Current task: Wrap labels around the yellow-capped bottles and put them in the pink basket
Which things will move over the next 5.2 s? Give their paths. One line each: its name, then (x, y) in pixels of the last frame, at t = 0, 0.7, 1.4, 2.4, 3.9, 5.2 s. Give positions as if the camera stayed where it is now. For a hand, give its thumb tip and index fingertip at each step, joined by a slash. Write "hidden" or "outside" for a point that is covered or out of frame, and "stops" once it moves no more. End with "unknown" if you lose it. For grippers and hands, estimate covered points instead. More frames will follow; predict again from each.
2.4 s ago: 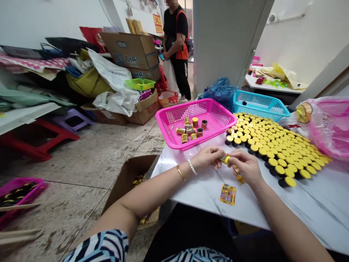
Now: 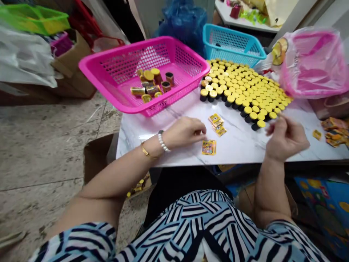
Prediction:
yellow-capped black bottle: (259, 125) (258, 127) (245, 130) (245, 130) (245, 130) hidden
yellow printed label sleeve: (208, 147) (208, 148) (214, 126) (213, 125) (212, 125) (206, 126)
left hand: (204, 135)/(205, 132) (206, 143)/(205, 145) (206, 125)/(205, 121) (206, 123)/(207, 124) (201, 117)/(202, 119) (207, 127)/(207, 129)
right hand: (277, 119)/(275, 113) (254, 129)/(263, 126) (212, 127)/(212, 132) stops

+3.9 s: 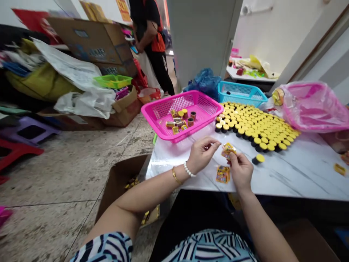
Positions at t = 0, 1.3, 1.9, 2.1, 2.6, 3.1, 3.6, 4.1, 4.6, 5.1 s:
yellow-capped black bottle: (258, 159) hidden (240, 136) (230, 130) (226, 139) (226, 138) (220, 142) (213, 141) (226, 148) (218, 145)
yellow printed label sleeve: (228, 151) (225, 151) (217, 139) (216, 139) (215, 138) (217, 138) (213, 141) (211, 140) (224, 148) (217, 144)
left hand: (220, 144)/(221, 146) (225, 153)/(224, 154) (216, 139)/(216, 139) (215, 136)/(215, 137) (214, 137)/(214, 137) (215, 136)/(214, 138) (219, 144)/(219, 140) (218, 145)/(217, 141) (228, 138)/(225, 144) (219, 133)/(219, 146)

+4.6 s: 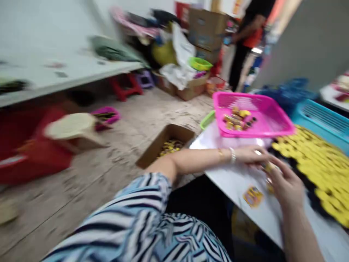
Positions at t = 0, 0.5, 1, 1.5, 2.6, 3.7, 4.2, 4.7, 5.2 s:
yellow-capped black bottle: (267, 167) (257, 158) (257, 163) (260, 164) (251, 119) stops
yellow printed label sleeve: (266, 166) (257, 157) (256, 162) (259, 163) (251, 119) stops
yellow-capped black bottle: (266, 139) (266, 139) (266, 139) (266, 139) (266, 140) (258, 146) stops
yellow printed label sleeve: (253, 196) (253, 196) (253, 196) (253, 196) (253, 196) (248, 187) (266, 169) (269, 159) (263, 159)
left hand: (280, 159)/(270, 162) (269, 147)/(260, 160) (269, 150)/(255, 163) (271, 154)/(259, 161) (249, 188)/(252, 187) (251, 184)/(250, 182) (263, 169)/(260, 167) (264, 157)/(258, 152) (268, 149)/(259, 154)

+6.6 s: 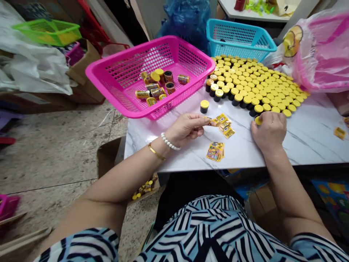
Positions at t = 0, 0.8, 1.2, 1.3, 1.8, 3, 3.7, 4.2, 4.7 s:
yellow printed label sleeve: (214, 123) (209, 123) (210, 124) (210, 124) (209, 127) (211, 131) (212, 129) (213, 131) (165, 81)
yellow-capped black bottle: (258, 120) (223, 124) (220, 128) (220, 128) (221, 133) (215, 131) (214, 130) (214, 132) (164, 81)
left hand: (212, 120)/(209, 124) (211, 117)/(208, 123) (210, 115)/(208, 123) (210, 115)/(208, 123) (217, 134)/(218, 124) (216, 130)/(217, 126) (214, 136)/(214, 129) (217, 127)/(210, 129) (174, 86)/(164, 74)
right hand: (254, 121)/(258, 119) (225, 128)/(230, 118) (219, 135)/(224, 125) (220, 134)/(223, 124) (223, 140)/(225, 127) (216, 137)/(217, 125) (219, 139)/(221, 128) (220, 136)/(218, 128) (255, 113)/(258, 107)

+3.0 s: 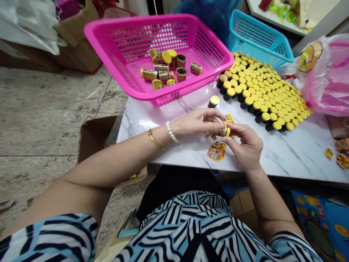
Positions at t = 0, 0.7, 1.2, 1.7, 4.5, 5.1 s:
yellow printed label sleeve: (220, 130) (221, 128) (223, 130) (186, 63) hidden hidden
yellow-capped black bottle: (224, 131) (223, 129) (223, 131) (183, 63) hidden hidden
yellow-capped black bottle: hidden hidden hidden (270, 124) (270, 143) (270, 143)
yellow printed label sleeve: (216, 151) (216, 151) (216, 151) (216, 151) (208, 162) (226, 157)
left hand: (227, 130)/(226, 126) (223, 135)/(224, 129) (229, 128)/(220, 128) (194, 72)/(185, 55) (209, 163)/(206, 168) (225, 166)/(220, 164)
right hand: (223, 137)/(227, 125) (225, 139)/(231, 129) (228, 137)/(229, 128) (265, 120)/(269, 114) unknown

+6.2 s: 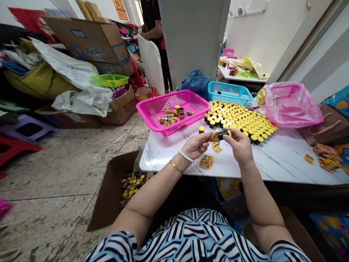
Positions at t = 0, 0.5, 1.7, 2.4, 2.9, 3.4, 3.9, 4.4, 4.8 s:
yellow-capped black bottle: (224, 135) (224, 132) (207, 119) (209, 125) (182, 106) hidden hidden hidden hidden
yellow printed label sleeve: (214, 136) (216, 131) (205, 120) (208, 126) (180, 107) hidden hidden hidden hidden
yellow printed label sleeve: (206, 162) (206, 162) (206, 162) (206, 162) (206, 162) (207, 162) (192, 147) (193, 159) (195, 160)
left hand: (211, 134)/(212, 135) (214, 129)/(213, 131) (210, 122)/(210, 118) (209, 119)/(208, 127) (188, 110)/(183, 107) (206, 161)/(206, 161) (192, 146)/(190, 144) (191, 153)/(189, 152) (190, 156)/(188, 156)
right hand: (223, 137)/(224, 130) (221, 135)/(224, 128) (212, 126)/(211, 119) (211, 127)/(211, 123) (236, 120)/(239, 121) unknown

